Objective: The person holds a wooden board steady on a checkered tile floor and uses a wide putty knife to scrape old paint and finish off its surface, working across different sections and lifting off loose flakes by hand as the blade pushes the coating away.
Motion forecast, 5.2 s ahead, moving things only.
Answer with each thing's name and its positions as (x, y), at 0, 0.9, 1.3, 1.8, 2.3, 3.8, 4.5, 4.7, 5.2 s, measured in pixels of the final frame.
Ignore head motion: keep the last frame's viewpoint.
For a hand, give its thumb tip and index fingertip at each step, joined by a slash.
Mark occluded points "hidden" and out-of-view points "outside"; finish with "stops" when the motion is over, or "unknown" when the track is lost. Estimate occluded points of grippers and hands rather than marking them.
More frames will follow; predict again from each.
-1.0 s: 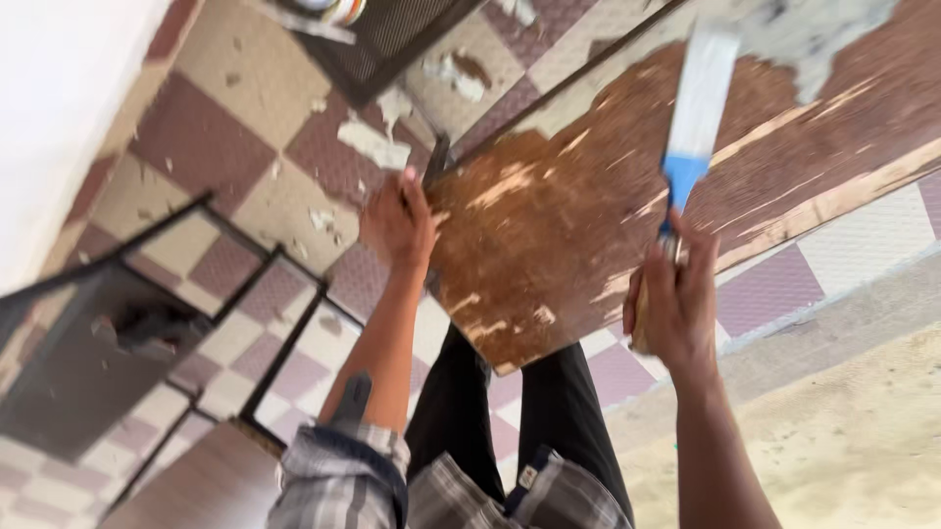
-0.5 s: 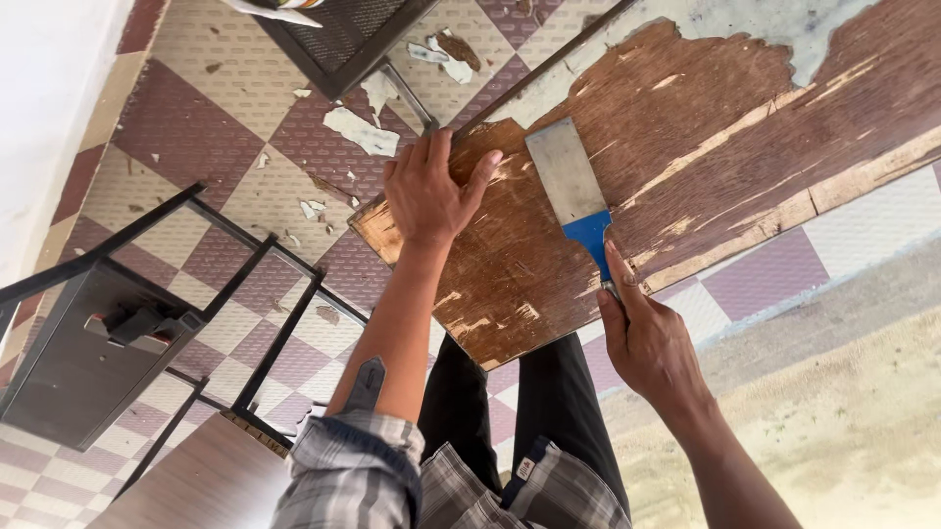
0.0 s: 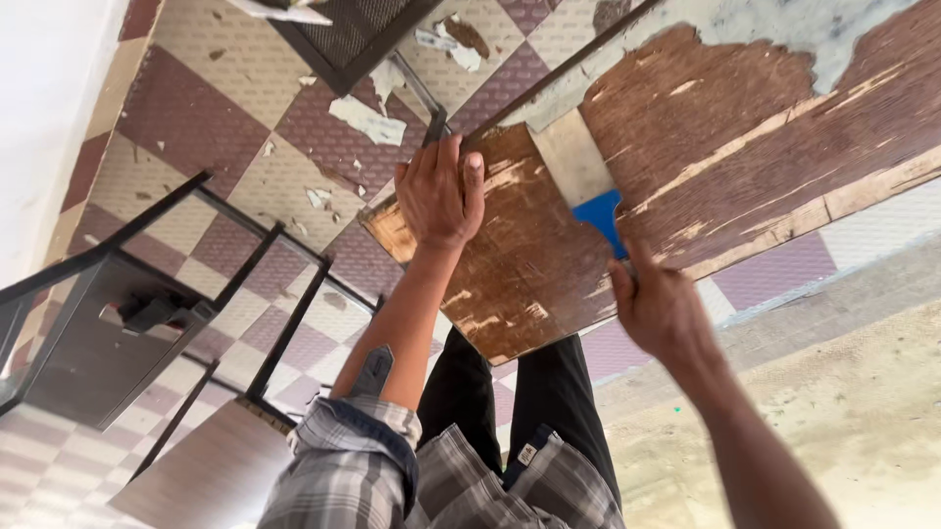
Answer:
wide putty knife with blue neck: (597, 210) (611, 224) (583, 229) (551, 237) (570, 220) (649, 233) (651, 150) (645, 145) (631, 224)
left hand: (470, 154)/(461, 141) (454, 150)/(457, 141) (433, 143)/(431, 191) (437, 148)/(433, 198) (429, 149)/(427, 201) (534, 122)/(499, 80) (528, 123)/(490, 121) (522, 125)/(486, 114) (514, 131)/(483, 125)
right hand: (609, 267)/(623, 240) (643, 280)/(637, 264) (608, 281)/(608, 264) (563, 285)/(563, 279) (597, 260)/(575, 273) (606, 312)/(641, 277) (616, 219)/(641, 192) (616, 215)/(633, 183) (599, 281)/(619, 256)

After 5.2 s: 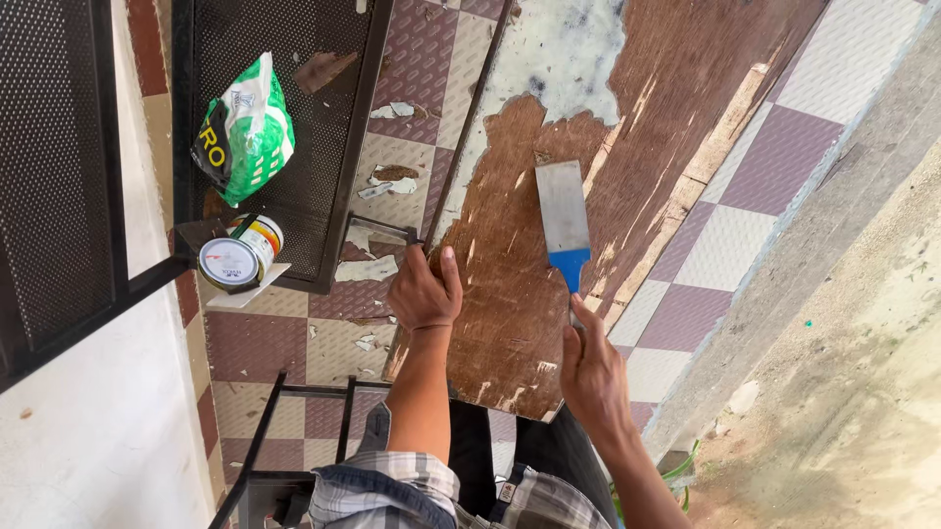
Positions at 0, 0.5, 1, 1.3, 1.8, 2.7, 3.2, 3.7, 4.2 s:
wide putty knife with blue neck: (569, 262) (605, 177) (604, 249) (607, 247) (637, 241) (652, 179) (617, 232) (581, 248) (563, 207)
right hand: (571, 319)/(576, 290) (610, 260)/(617, 225) (608, 326)/(620, 286) (611, 310)/(617, 279) (654, 319)/(654, 289) (669, 228)/(669, 202) (649, 301)/(645, 274) (590, 294)/(597, 263) (561, 276)/(573, 252)

